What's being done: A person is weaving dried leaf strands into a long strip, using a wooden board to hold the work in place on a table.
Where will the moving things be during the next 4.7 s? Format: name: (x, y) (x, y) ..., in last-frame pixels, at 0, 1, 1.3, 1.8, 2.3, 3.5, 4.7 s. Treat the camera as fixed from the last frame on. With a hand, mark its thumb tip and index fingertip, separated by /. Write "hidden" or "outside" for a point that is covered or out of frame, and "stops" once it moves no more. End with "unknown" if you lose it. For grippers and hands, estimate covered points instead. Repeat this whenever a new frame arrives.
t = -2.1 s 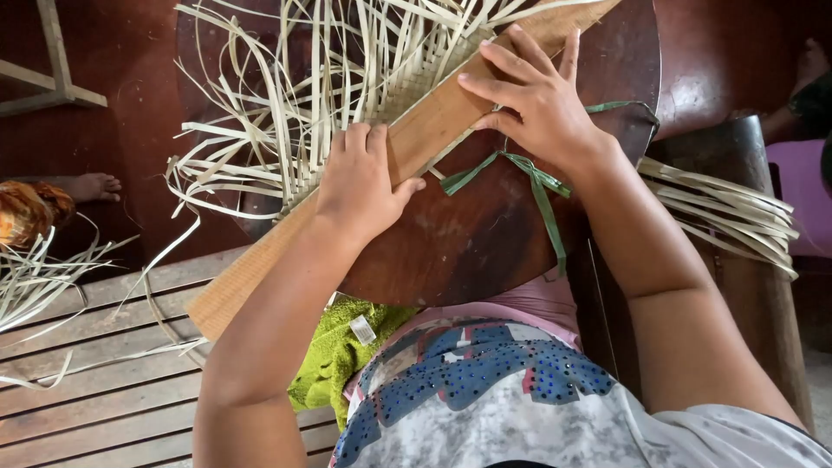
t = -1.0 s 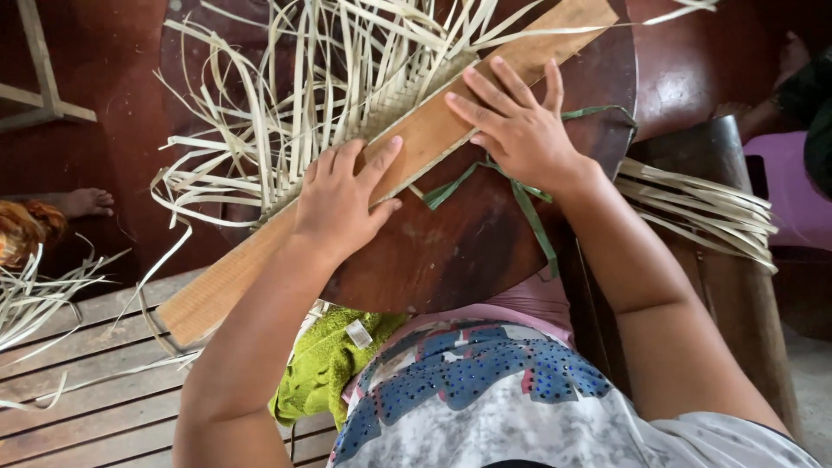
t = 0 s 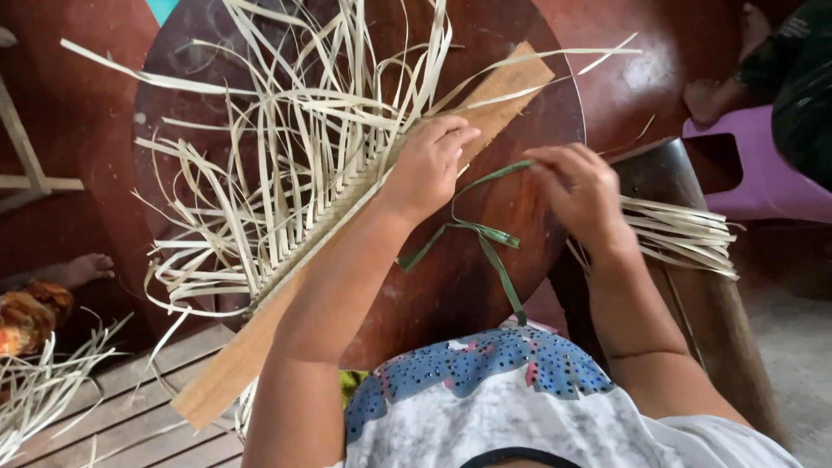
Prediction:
green tying strip: (517, 166) (517, 196) (542, 247) (518, 229) (517, 200) (512, 188) (496, 183)
left hand: (457, 146)/(480, 131) (463, 176)/(476, 146) (460, 170)/(476, 146) (460, 175)/(477, 145) (459, 171)/(476, 147) (463, 171)/(479, 143) (422, 134)/(410, 66)
right hand: (528, 170)/(526, 152) (521, 161)/(507, 147) (542, 218)/(519, 203) (523, 203)/(481, 161) (500, 200)/(495, 186) (512, 193)/(513, 163) (481, 167)/(514, 153)

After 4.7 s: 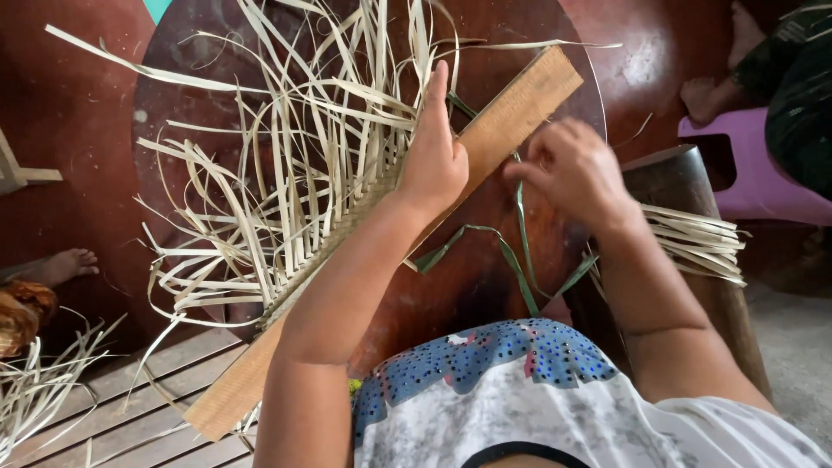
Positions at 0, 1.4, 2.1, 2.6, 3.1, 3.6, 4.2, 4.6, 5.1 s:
green tying strip: (517, 189) (528, 153) (481, 149) (495, 137) (498, 134) (490, 132) (505, 131) (504, 128) (515, 135)
left hand: (450, 139)/(441, 68) (478, 129)/(485, 118) (460, 152)/(495, 98) (501, 147)/(491, 147) (505, 149)/(484, 153) (504, 153)/(499, 141) (505, 155)/(503, 140) (521, 158)/(494, 131) (517, 113)/(486, 127)
right hand: (506, 174)/(540, 160) (551, 168)/(556, 158) (497, 138)/(493, 128) (512, 154)/(508, 139) (515, 147)/(502, 134) (499, 150)/(509, 132) (501, 162)/(511, 121) (519, 132)/(508, 128) (503, 150)/(505, 139)

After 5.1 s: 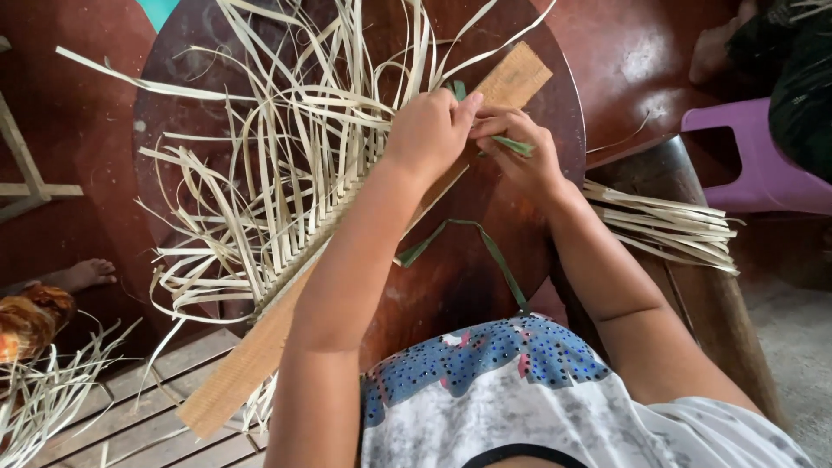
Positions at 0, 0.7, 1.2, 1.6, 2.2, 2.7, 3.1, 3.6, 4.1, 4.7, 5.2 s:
green tying strip: (484, 127) (469, 132) (467, 130) (472, 129) (468, 123) (466, 126) (469, 138) (459, 132) (464, 131) (474, 134) (467, 130)
left hand: (484, 106)/(459, 122) (440, 88)/(438, 107) (450, 87)/(450, 105) (466, 119)/(461, 118) (457, 111)/(449, 121) (462, 116)/(456, 121) (461, 119)/(457, 120) (464, 123)/(457, 121) (456, 111)/(447, 116) (467, 122)/(465, 123) (463, 106)/(458, 111)
right hand: (471, 142)/(473, 131) (490, 149)/(488, 148) (488, 146)/(480, 148) (491, 146)/(483, 144) (477, 155)/(477, 158) (478, 148)/(471, 148) (473, 178)/(480, 144) (463, 136)/(466, 133) (477, 140)/(467, 142) (498, 149)/(475, 139) (476, 150)/(478, 151)

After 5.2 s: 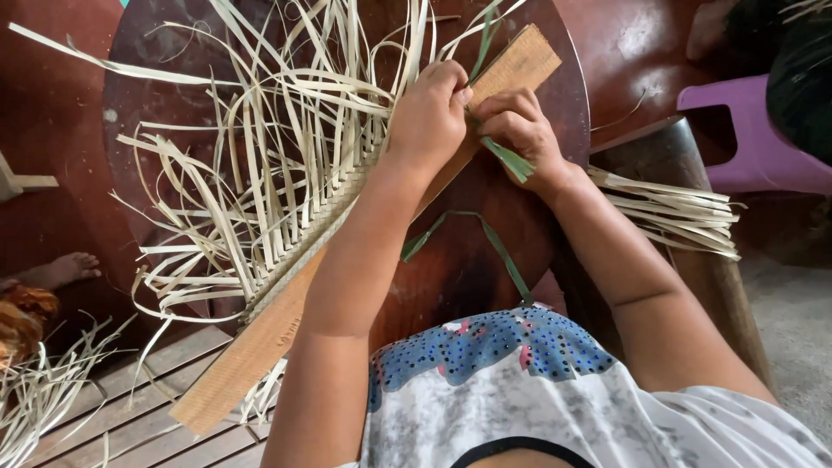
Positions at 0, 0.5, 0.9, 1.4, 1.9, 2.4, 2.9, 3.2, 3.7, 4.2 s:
green tying strip: (471, 114) (469, 114) (469, 101) (472, 99) (470, 97) (469, 106) stops
left hand: (466, 89)/(461, 94) (456, 91)/(453, 95) (468, 99)/(459, 108) (476, 113)/(465, 108) (478, 108)/(461, 100) (457, 121)/(475, 106) (457, 126)/(466, 107) (454, 125)/(460, 128) (463, 121)/(470, 117) (458, 115)/(467, 114)
right hand: (481, 136)/(484, 138) (483, 134)/(481, 140) (481, 115)/(480, 116) (479, 108)/(480, 107) (474, 122)/(485, 105) (473, 116)/(485, 110) (482, 119)/(485, 111) (477, 113)/(475, 111) (484, 117)/(487, 118) (475, 123)/(479, 113)

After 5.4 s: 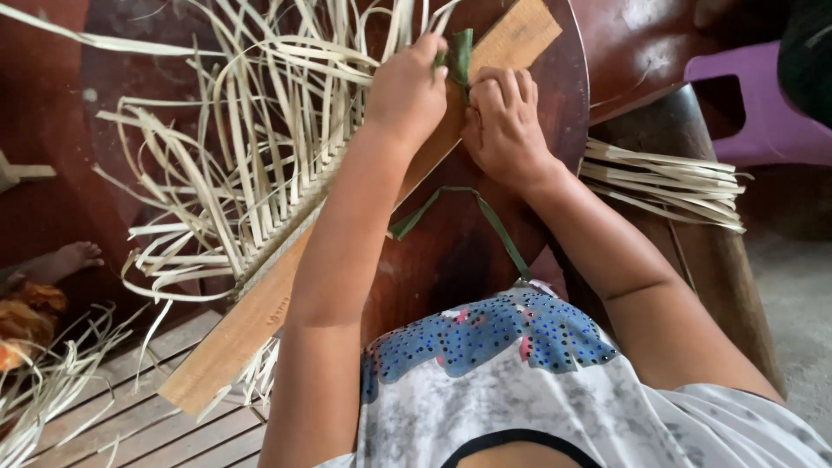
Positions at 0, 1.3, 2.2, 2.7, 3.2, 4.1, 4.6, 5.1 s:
long wooden board: (360, 204) (381, 162) (416, 138) (415, 139) (417, 143) stops
woven dried leaf strip with loose strands: (309, 175) (331, 138) (365, 126) stops
green tying strip: (463, 72) (482, 23) hidden hidden hidden hidden hidden hidden
green tying strip: (474, 192) (474, 192) (369, 289) (379, 334) (310, 277) (342, 327) (311, 295) (309, 297)
left hand: (440, 72)/(444, 57) (315, 309)/(285, 297) (344, 298)/(331, 255) (346, 304)/(334, 260) (364, 307)/(343, 267) (310, 283)/(291, 288) (336, 282)/(325, 283) (308, 283)/(303, 287)
right hand: (475, 113)/(481, 106) (484, 111)/(480, 70) (402, 279)/(402, 277) (408, 314)/(401, 300) (377, 300)/(375, 291) (345, 315)/(345, 305) (323, 270)/(335, 267) (357, 313)/(375, 304)

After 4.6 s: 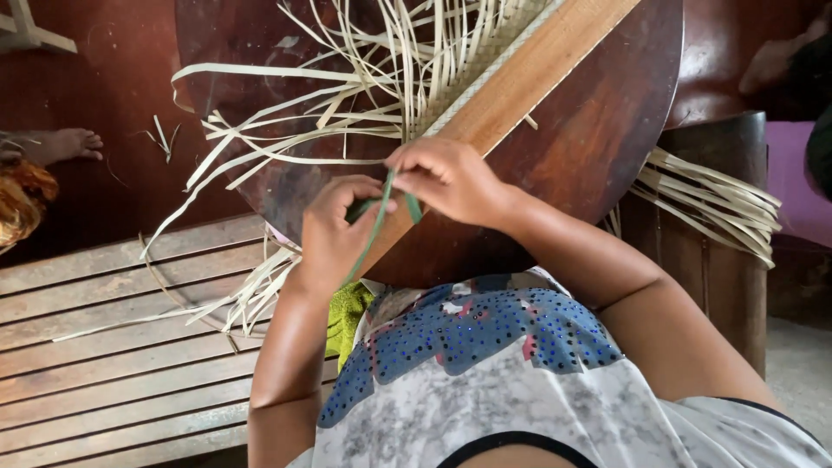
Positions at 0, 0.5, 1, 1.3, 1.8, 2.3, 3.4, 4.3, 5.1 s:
green tying strip: (393, 192) (405, 187) (384, 204) (389, 189) (405, 188) (396, 168) (375, 189) (387, 195) (393, 200)
left hand: (397, 202)/(384, 201) (372, 194)/(364, 197) (361, 199)/(363, 203) (400, 227)/(390, 215) (415, 246)/(388, 183) (392, 190)/(389, 192) (377, 188)/(389, 185) (365, 160)/(376, 158) (394, 174)/(377, 185)
right hand: (393, 182)/(405, 183) (424, 228)/(440, 227) (426, 257)/(441, 250) (387, 201)/(394, 196) (388, 191)/(396, 193) (392, 222)/(405, 190) (388, 207)/(374, 191) (404, 241)/(413, 240) (411, 251)/(407, 244)

